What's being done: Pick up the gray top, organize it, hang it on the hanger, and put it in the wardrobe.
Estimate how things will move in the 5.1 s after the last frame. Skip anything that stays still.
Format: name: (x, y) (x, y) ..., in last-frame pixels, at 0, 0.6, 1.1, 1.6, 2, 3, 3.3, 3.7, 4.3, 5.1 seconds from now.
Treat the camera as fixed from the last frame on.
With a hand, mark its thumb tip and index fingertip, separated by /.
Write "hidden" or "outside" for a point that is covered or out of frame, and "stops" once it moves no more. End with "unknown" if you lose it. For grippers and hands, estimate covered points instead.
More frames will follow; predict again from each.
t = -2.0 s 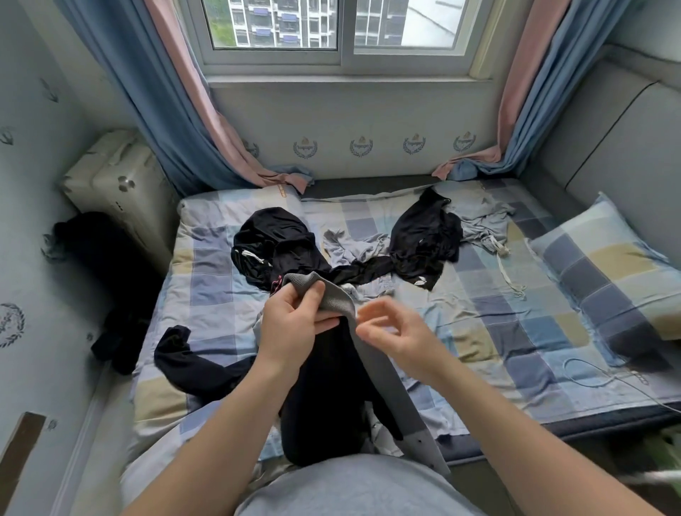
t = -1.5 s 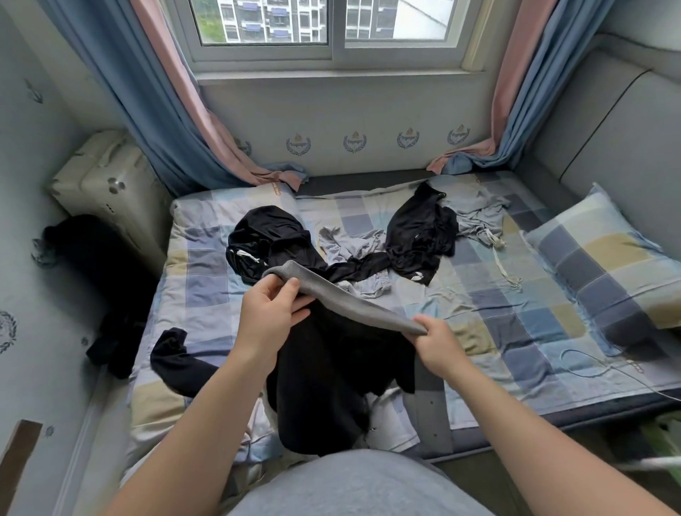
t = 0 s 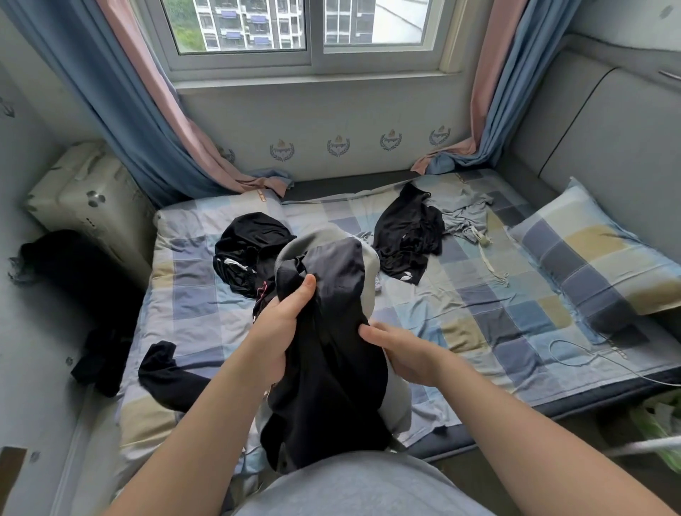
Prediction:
gray top with black lining: (330, 356) (334, 358) (340, 325) (334, 351) (320, 354) (369, 351) (371, 355) (345, 377) (340, 375) (362, 363)
left hand: (316, 275)/(334, 285) (315, 296)/(282, 272) (403, 322)/(367, 315) (324, 294)/(333, 310) (296, 249)/(315, 249) (383, 351)/(378, 330) (355, 312)/(368, 313) (331, 293)/(342, 299) (309, 300)/(327, 315) (327, 294)/(338, 293)
right hand: (351, 328)/(344, 330) (387, 290)/(381, 296) (360, 223)/(357, 238) (397, 232)/(385, 233) (338, 318)/(340, 316) (385, 252)/(371, 268) (404, 249)/(399, 247) (366, 317)/(380, 338) (396, 331)/(385, 320) (404, 323)/(397, 320)

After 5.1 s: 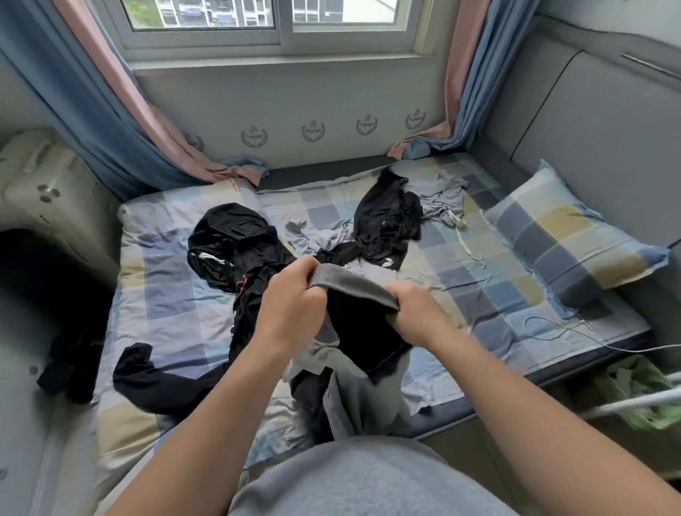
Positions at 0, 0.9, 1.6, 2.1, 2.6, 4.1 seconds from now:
gray top with black lining: (351, 356) (517, 465) outside hidden hidden hidden
left hand: (313, 288)/(324, 286) (507, 361)/(480, 384) outside unknown
right hand: (391, 312)/(384, 310) outside/(651, 427) unknown

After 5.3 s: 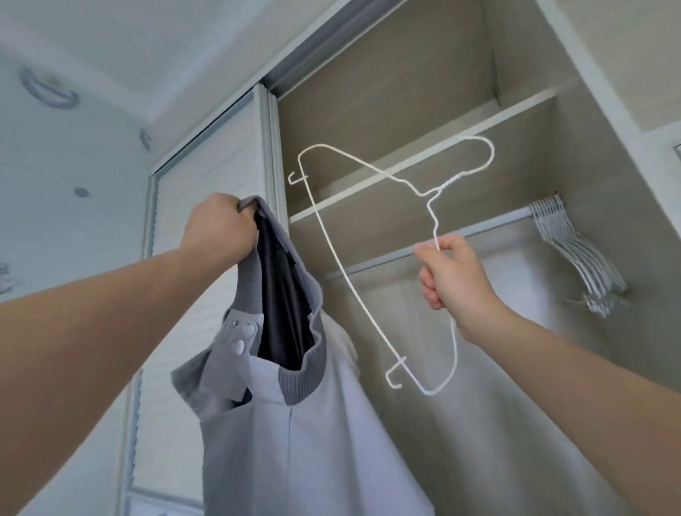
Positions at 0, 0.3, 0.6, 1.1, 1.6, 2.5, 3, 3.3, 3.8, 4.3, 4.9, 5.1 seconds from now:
gray top with black lining: (287, 404) (27, 447) hidden hidden hidden hidden hidden hidden hidden hidden hidden hidden
white wire hanger: (394, 255) (331, 291) (100, 404) hidden hidden hidden hidden hidden hidden hidden hidden hidden
left hand: (248, 200)/(240, 230) (82, 74)/(57, 113) unknown
right hand: (419, 245)/(431, 251) (341, 229)/(343, 230) (152, 243)/(112, 236) unknown

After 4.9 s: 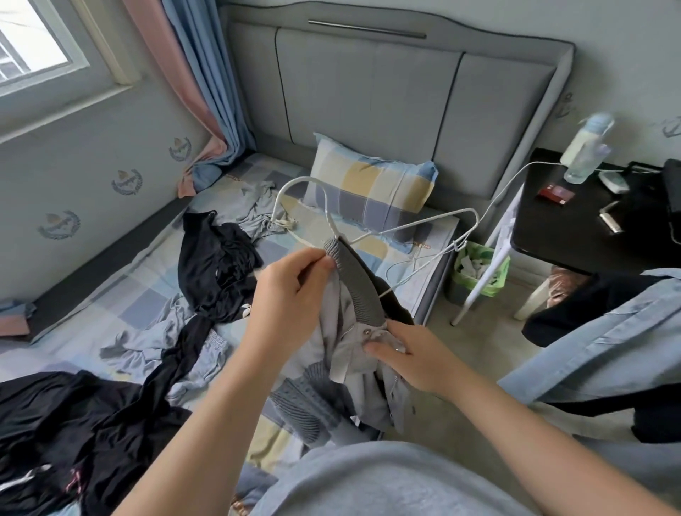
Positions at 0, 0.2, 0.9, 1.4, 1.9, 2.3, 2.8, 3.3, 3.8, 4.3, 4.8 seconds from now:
gray top with black lining: (335, 356) (336, 356) (341, 359) (402, 360) (396, 356) (382, 339) (391, 341) (384, 352) (380, 359) (384, 362) (382, 344)
white wire hanger: (356, 266) (367, 278) (350, 291) (397, 275) (406, 277) (423, 277) (445, 276) (453, 279) (438, 287) (418, 292) (409, 265)
left hand: (328, 258)/(330, 281) (333, 269)/(337, 289) (318, 295)/(325, 309) (361, 294)/(362, 315) (365, 276)/(371, 282) (309, 232)/(310, 233) (307, 286)/(306, 261) (288, 264)/(299, 258) (268, 270)/(281, 263) (341, 290)/(342, 302) (334, 264)/(331, 267)
right hand: (363, 341)/(377, 354) (390, 352)/(399, 350) (442, 286)/(446, 296) (395, 276)/(392, 280) (407, 283)/(410, 273) (431, 263)/(440, 285) (444, 247)/(458, 280) (447, 254)/(464, 294) (433, 265)/(463, 300) (416, 269)/(438, 306) (436, 272)/(435, 264)

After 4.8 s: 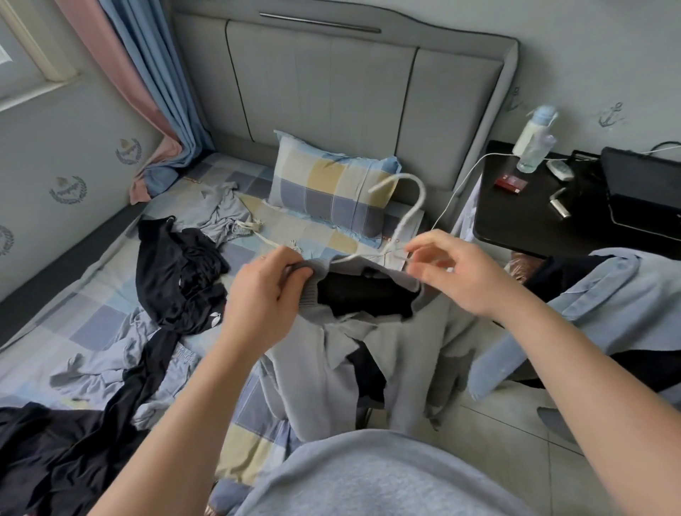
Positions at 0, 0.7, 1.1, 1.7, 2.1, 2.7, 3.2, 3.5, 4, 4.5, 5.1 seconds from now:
gray top with black lining: (356, 346) (339, 329) (349, 330) (366, 321) (351, 319) (426, 346) outside outside outside outside outside
white wire hanger: (378, 264) (321, 238) (329, 245) (352, 241) (358, 231) (491, 252) outside outside outside outside hidden
left hand: (302, 268)/(298, 271) (252, 257)/(251, 262) (260, 268)/(260, 274) (281, 265)/(281, 271) (276, 250)/(276, 255) (386, 245)/(398, 244) outside outside outside outside unknown
right hand: (405, 268)/(404, 260) (457, 267)/(442, 264) (466, 235)/(455, 247) (500, 203)/(477, 207) (450, 251)/(446, 243) (564, 290)/(557, 308) outside outside outside unknown

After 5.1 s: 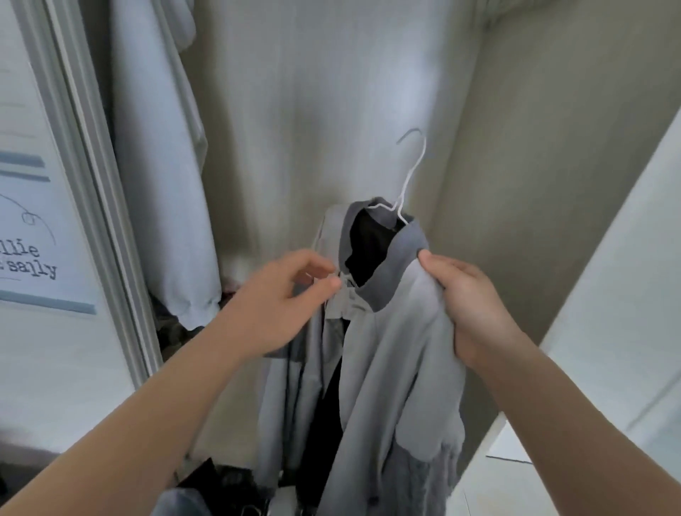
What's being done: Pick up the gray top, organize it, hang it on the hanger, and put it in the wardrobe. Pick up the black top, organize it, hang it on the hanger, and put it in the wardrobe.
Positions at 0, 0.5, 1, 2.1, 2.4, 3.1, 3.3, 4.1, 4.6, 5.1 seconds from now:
gray top with black lining: (372, 367) (307, 185) (293, 47) (277, 48) (250, 48) (203, 46) (217, 57) hidden hidden hidden
white wire hanger: (394, 215) outside outside outside outside outside outside hidden hidden hidden
left hand: (337, 278)/(339, 276) (324, 116)/(310, 106) outside (235, 28)/outside (203, 20)/outside outside outside unknown
right hand: (417, 254)/(405, 273) outside/(322, 6) outside outside outside outside outside outside unknown

